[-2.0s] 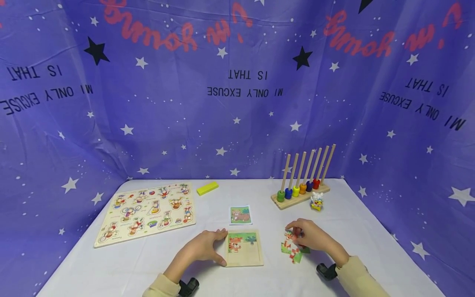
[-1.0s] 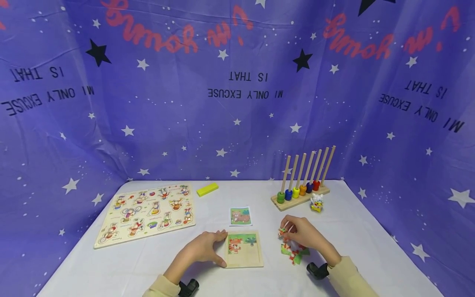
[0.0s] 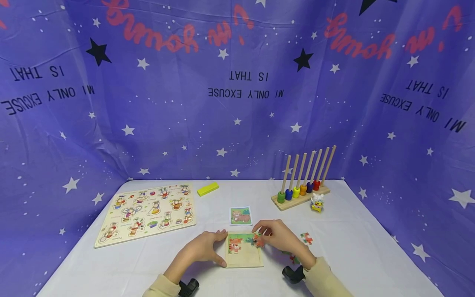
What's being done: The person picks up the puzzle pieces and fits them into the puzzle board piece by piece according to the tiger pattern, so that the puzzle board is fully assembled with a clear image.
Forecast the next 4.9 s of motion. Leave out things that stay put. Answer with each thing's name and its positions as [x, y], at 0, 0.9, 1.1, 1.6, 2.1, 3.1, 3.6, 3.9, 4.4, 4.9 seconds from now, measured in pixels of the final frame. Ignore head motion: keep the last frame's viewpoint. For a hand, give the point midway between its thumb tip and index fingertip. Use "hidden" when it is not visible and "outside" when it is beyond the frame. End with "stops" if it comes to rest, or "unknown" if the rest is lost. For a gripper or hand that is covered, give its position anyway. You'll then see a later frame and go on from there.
orange tiger jigsaw piece: [258, 240] [245, 246] stops
right hand: [255, 237] [240, 243] [240, 244] [240, 244] [240, 247] [240, 252] [241, 250] [241, 250] [243, 249] [255, 245]

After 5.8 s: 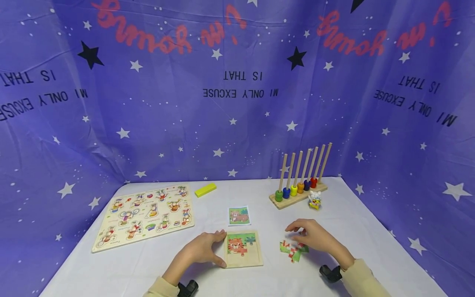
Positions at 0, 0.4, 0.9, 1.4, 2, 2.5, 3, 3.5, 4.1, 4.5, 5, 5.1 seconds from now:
orange and teal jigsaw piece: [304, 236] [304, 236] [305, 236] [304, 234] [302, 235] [285, 237] [265, 236] [255, 240] [252, 244] stops
right hand: [289, 236] [299, 235] [302, 237] [303, 235] [302, 231] [286, 231] [267, 231] [257, 236] [250, 241] [250, 245] stops

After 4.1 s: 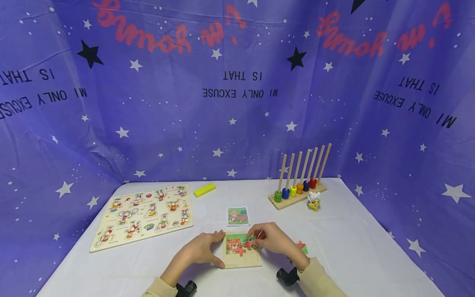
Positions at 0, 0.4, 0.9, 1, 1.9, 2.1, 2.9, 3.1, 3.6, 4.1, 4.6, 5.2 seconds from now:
right hand: [249, 242] [248, 245] [249, 246] [249, 246] [248, 248] [248, 248] [247, 249] [248, 249] [249, 248] [250, 246] [266, 238] [281, 248]

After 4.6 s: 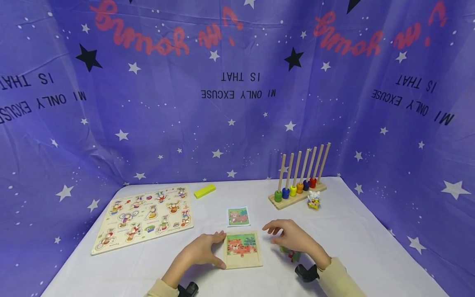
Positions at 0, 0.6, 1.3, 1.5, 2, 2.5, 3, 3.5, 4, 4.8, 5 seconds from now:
green corner jigsaw piece: [284, 250] [284, 247] [283, 247] [283, 247] [280, 248] [267, 249] [251, 254] [236, 256] [233, 259] stops
right hand: [266, 238] [281, 248] [281, 250] [281, 249] [278, 248] [265, 247] [248, 250] [233, 253] [230, 257] stops

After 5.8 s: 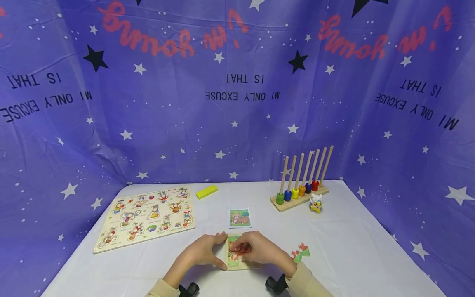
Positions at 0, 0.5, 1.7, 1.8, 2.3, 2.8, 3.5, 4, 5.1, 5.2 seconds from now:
green and orange edge jigsaw piece: [296, 257] [296, 257] [296, 257] [296, 257] [296, 257] [296, 257] [296, 257] [296, 257] [287, 254] [287, 254]
right hand: [235, 256] [236, 256] [234, 256] [234, 256] [233, 257] [240, 254] [267, 247] [285, 252] stops

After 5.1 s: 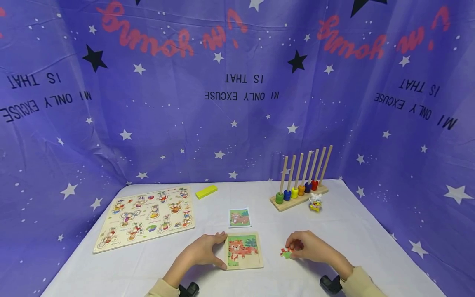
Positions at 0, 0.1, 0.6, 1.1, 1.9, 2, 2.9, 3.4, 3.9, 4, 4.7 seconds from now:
green and orange edge jigsaw piece: [286, 253] [286, 253] [284, 251] [273, 248] [250, 256] [248, 257] [243, 260] stops
right hand: [288, 254] [287, 253] [286, 251] [273, 247] [248, 254] [247, 255] [242, 258] stops

